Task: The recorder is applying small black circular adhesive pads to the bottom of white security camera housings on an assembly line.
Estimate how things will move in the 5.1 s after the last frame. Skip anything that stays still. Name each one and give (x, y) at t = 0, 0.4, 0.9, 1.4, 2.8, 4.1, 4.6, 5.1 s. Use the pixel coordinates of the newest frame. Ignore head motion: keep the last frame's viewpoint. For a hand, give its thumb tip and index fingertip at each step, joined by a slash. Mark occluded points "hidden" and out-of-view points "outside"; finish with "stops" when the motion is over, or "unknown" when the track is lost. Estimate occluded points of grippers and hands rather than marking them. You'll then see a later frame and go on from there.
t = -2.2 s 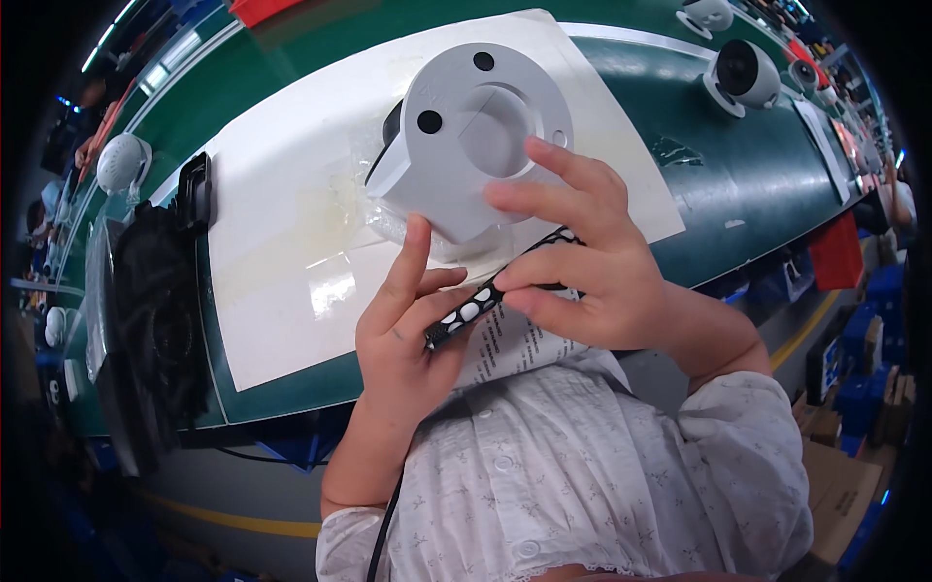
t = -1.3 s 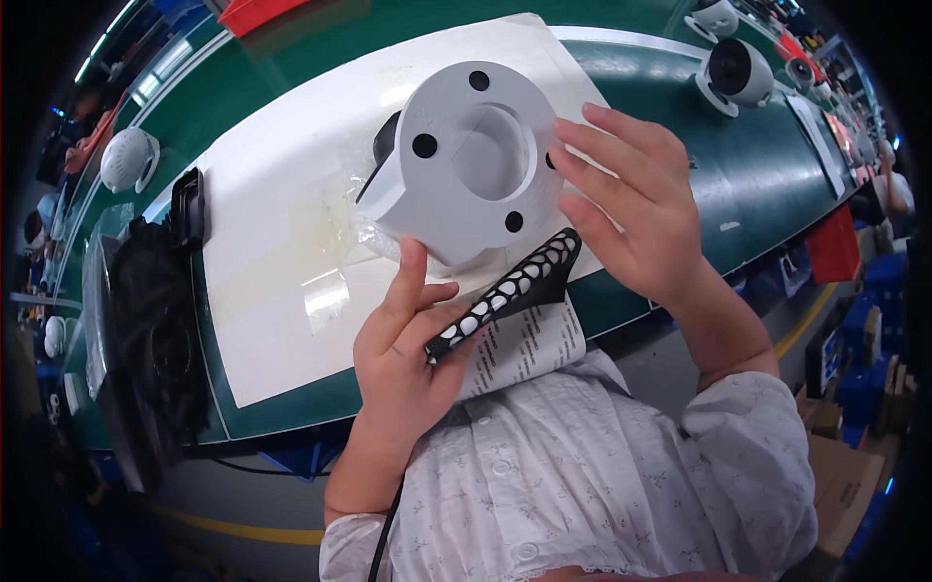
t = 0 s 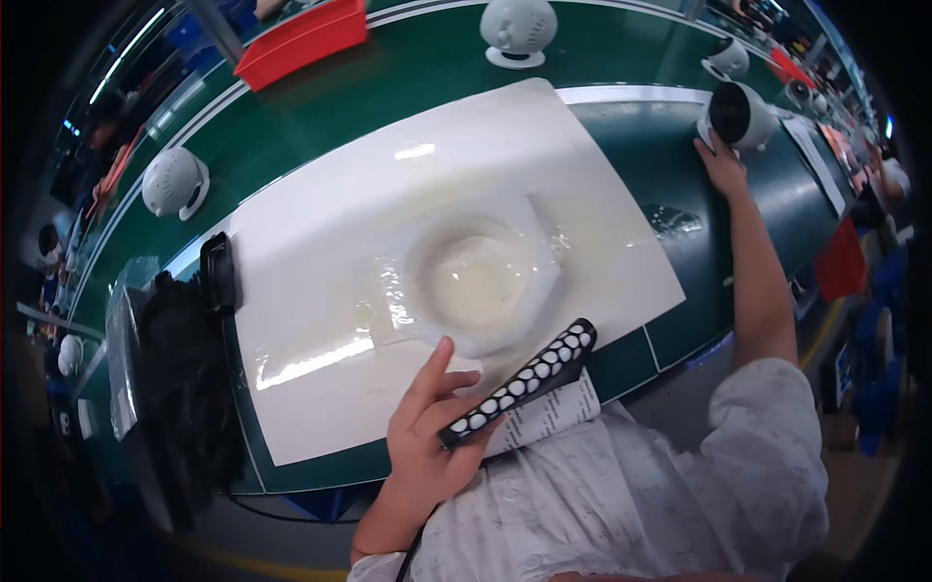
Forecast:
sheet of black adhesive pads: (521, 386) (522, 381) (500, 390) (498, 398) (488, 402) (515, 386) (513, 386) (507, 388)
white camera housing: (737, 116) (661, 129) (457, 266) (457, 266) (457, 266) (454, 295) (471, 252) (464, 263)
left hand: (496, 416)/(477, 396) (490, 405)/(470, 388) (468, 415)/(451, 407) (467, 421)/(438, 400) (472, 412)/(455, 409) (489, 411)/(467, 388) stops
right hand: (693, 139)/(709, 129) (681, 110)/(687, 88) (542, 252)/(546, 154) (557, 386)/(575, 300) (544, 376)/(552, 354) (429, 257)/(310, 161) (509, 289)/(485, 257) (511, 325)/(493, 313)

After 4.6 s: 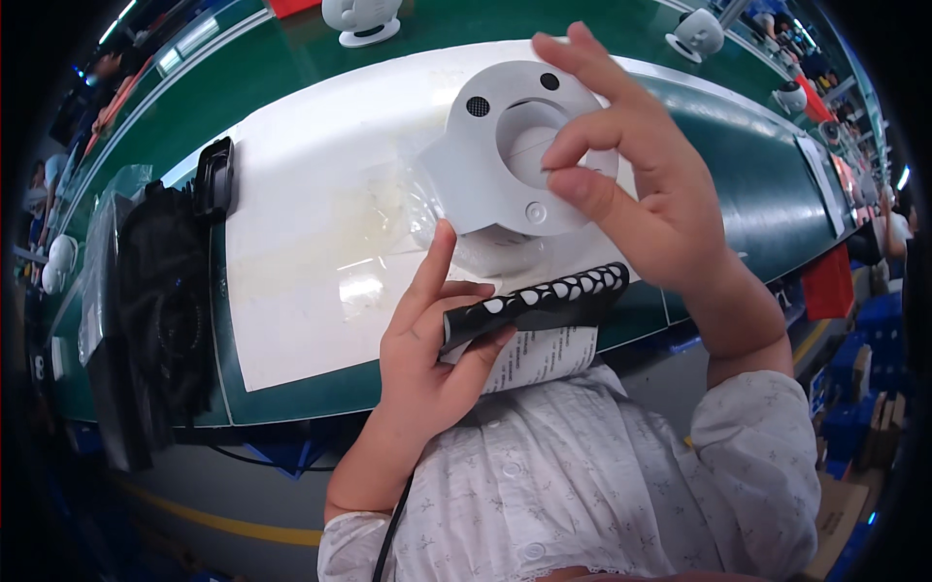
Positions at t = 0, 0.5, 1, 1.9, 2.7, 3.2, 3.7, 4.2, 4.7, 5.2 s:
sheet of black adhesive pads: (536, 307) (528, 308) (530, 307) (503, 314) (529, 306) (532, 316) (549, 319) (548, 309) stops
white camera housing: (513, 157) (512, 162) (510, 163) (531, 160) (528, 159) (531, 146) outside outside stops
white camera housing: (361, 16) (361, 16) (361, 16) (361, 16) (361, 16) (361, 16) (361, 16) outside outside (558, 48)
left hand: (501, 333)/(486, 302) (501, 330)/(486, 299) (500, 328)/(484, 300) (500, 324)/(482, 298) (491, 330)/(474, 302) (496, 345)/(477, 314) (516, 350)/(504, 315) (512, 339)/(494, 303) (512, 338)/(495, 309) (508, 339)/(491, 316)
right hand: (570, 175)/(553, 135) (555, 225)/(538, 210) (562, 241)/(539, 211) (540, 328)/(537, 319) (635, 236)/(618, 204) (592, 167)/(567, 151) (458, 44)/(467, 43) (545, 35)/(562, 23) (583, 26)/(587, 20) (619, 50)/(584, 61)

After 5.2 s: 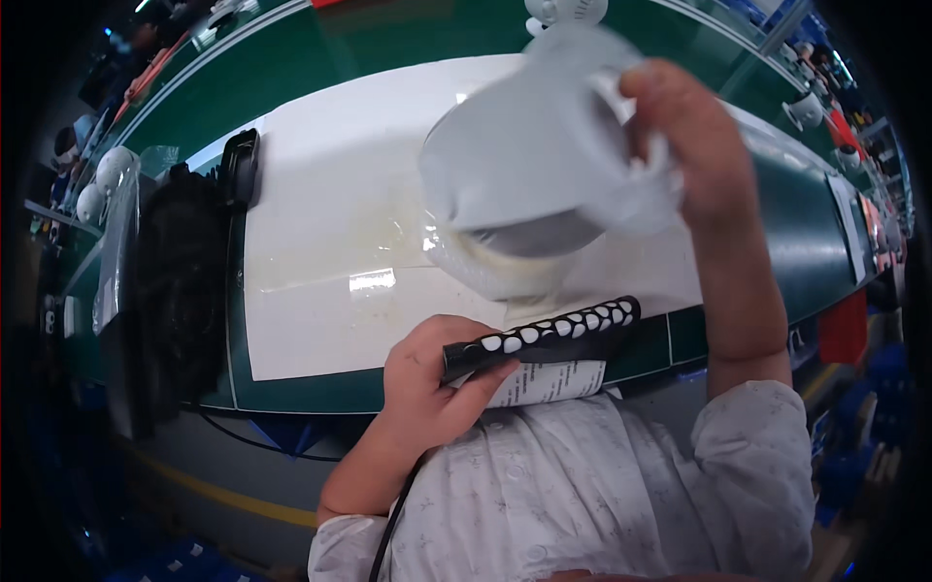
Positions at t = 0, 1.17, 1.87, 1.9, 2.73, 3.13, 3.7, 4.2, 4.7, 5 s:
sheet of black adhesive pads: (542, 338) (522, 335) (524, 350) (524, 350) (537, 335) (528, 342) (530, 342) (521, 348) (502, 346) (515, 347)
white camera housing: (539, 153) (530, 183) (530, 183) (530, 183) (516, 197) (508, 209) (494, 215) (507, 195) (506, 192) (514, 188)
left hand: (505, 365)/(491, 342) (487, 344)/(470, 335) (495, 358)/(482, 356) (495, 359)/(482, 357) (499, 351)/(482, 325) (491, 358)/(476, 334) (491, 361)/(478, 333) (491, 363)/(479, 335) (493, 359)/(481, 330) (499, 359)/(490, 331)
right hand: (647, 88)/(610, 94) (571, 325)/(605, 299) (565, 343)/(597, 254) (564, 345)/(583, 262) (588, 136)/outside (596, 173)/(579, 18) (509, 176)/(486, 23) (558, 251)/(544, 228) (535, 329)/(543, 269) (557, 346)/(559, 308)

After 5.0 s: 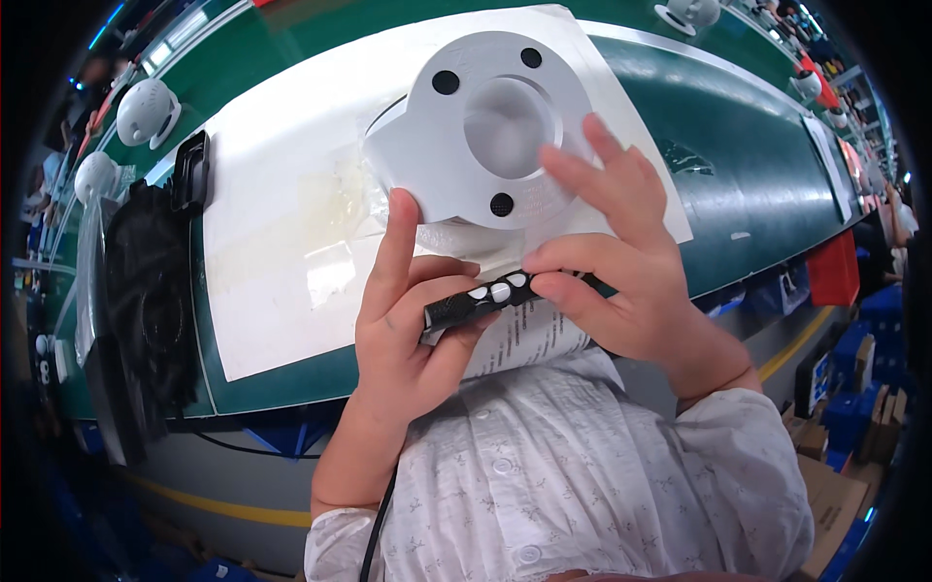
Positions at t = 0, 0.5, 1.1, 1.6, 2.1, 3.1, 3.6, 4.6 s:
sheet of black adhesive pads: (499, 297) (525, 277) (527, 272) (508, 268) (468, 291) (341, 266) (252, 395) (373, 249)
white camera housing: (478, 134) (495, 127) (502, 116) (486, 102) outside hidden hidden outside
left hand: (485, 316)/(470, 283) (484, 302)/(467, 275) (490, 300)/(474, 269) (471, 297)/(444, 271) (428, 316)/(409, 293) (277, 295)/(257, 248) (189, 411)/(198, 364) (286, 267)/(286, 219)
right hand: (547, 286)/(543, 246) (581, 165)/(585, 155) (621, 199)/(608, 160) (575, 106)/(538, 96) outside (547, 99)/(530, 83) (554, 99)/(541, 86) (547, 97)/(535, 68)

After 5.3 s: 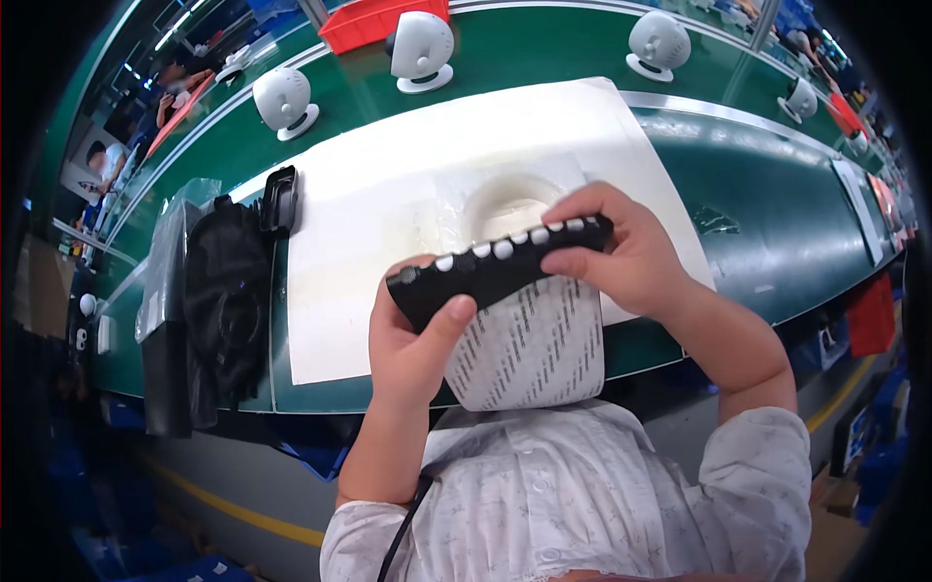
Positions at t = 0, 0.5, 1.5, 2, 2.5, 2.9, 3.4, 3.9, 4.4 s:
sheet of black adhesive pads: (498, 272) (489, 318) (497, 330) (510, 333) (509, 355) (512, 366) (545, 371) (553, 309) (553, 319)
white camera housing: (421, 51) (421, 51) (600, 100) (524, 210) (524, 210) (524, 210) (524, 210) (532, 214) (515, 216)
left hand: (463, 298)/(437, 268) (451, 350)/(443, 322) (456, 349)/(449, 330) (467, 349)/(463, 328) (497, 362)/(492, 347) (501, 374)/(498, 362) (532, 379)/(532, 359) (509, 328)/(503, 301) (509, 333)/(523, 301)
right hand: (549, 280)/(543, 219) (442, 106)/(446, 93) (664, 77)/(649, 81) (592, 194)/(596, 145) (539, 361)/(536, 343) (545, 381)/(545, 374) (566, 364)/(673, 232) (597, 157)/(680, 25) (578, 196)/(525, 116)

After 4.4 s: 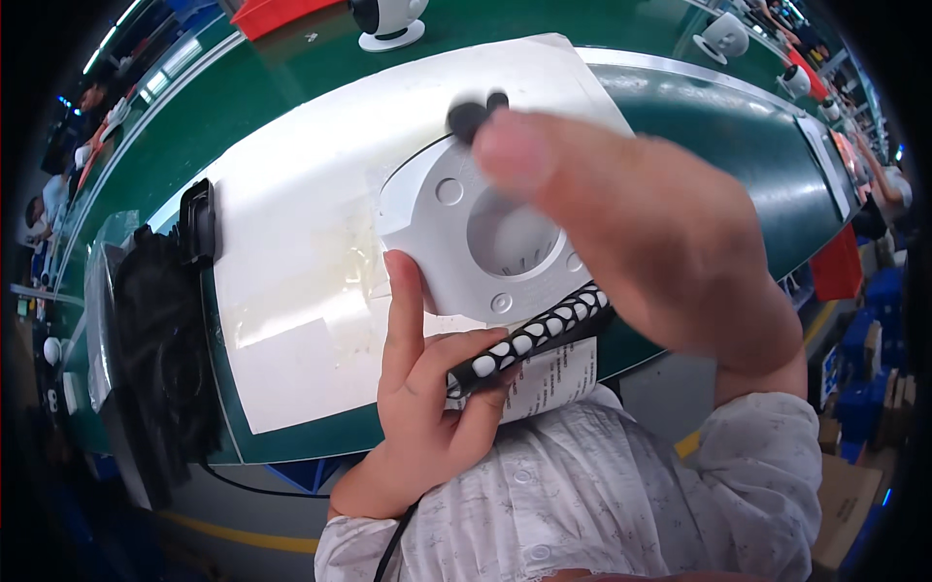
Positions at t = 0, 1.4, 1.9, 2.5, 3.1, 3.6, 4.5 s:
sheet of black adhesive pads: (532, 343) (520, 348) (506, 342) (509, 345) (515, 341) (521, 337) (533, 328)
white camera housing: (473, 226) (471, 223) (493, 215) (492, 212) (484, 217) (484, 217) (499, 210)
left hand: (479, 362)/(493, 330) (487, 367)/(491, 333) (487, 343)/(490, 322) (497, 338)/(487, 325) (501, 332)/(485, 328) (495, 332)/(482, 333) (503, 336)/(482, 324)
right hand: (564, 200)/(496, 92) (534, 244)/(501, 194) (545, 311)/(539, 288) (540, 308)/(535, 281) (530, 301)/(527, 281) (533, 313)/(528, 286) (592, 248)/(597, 234)

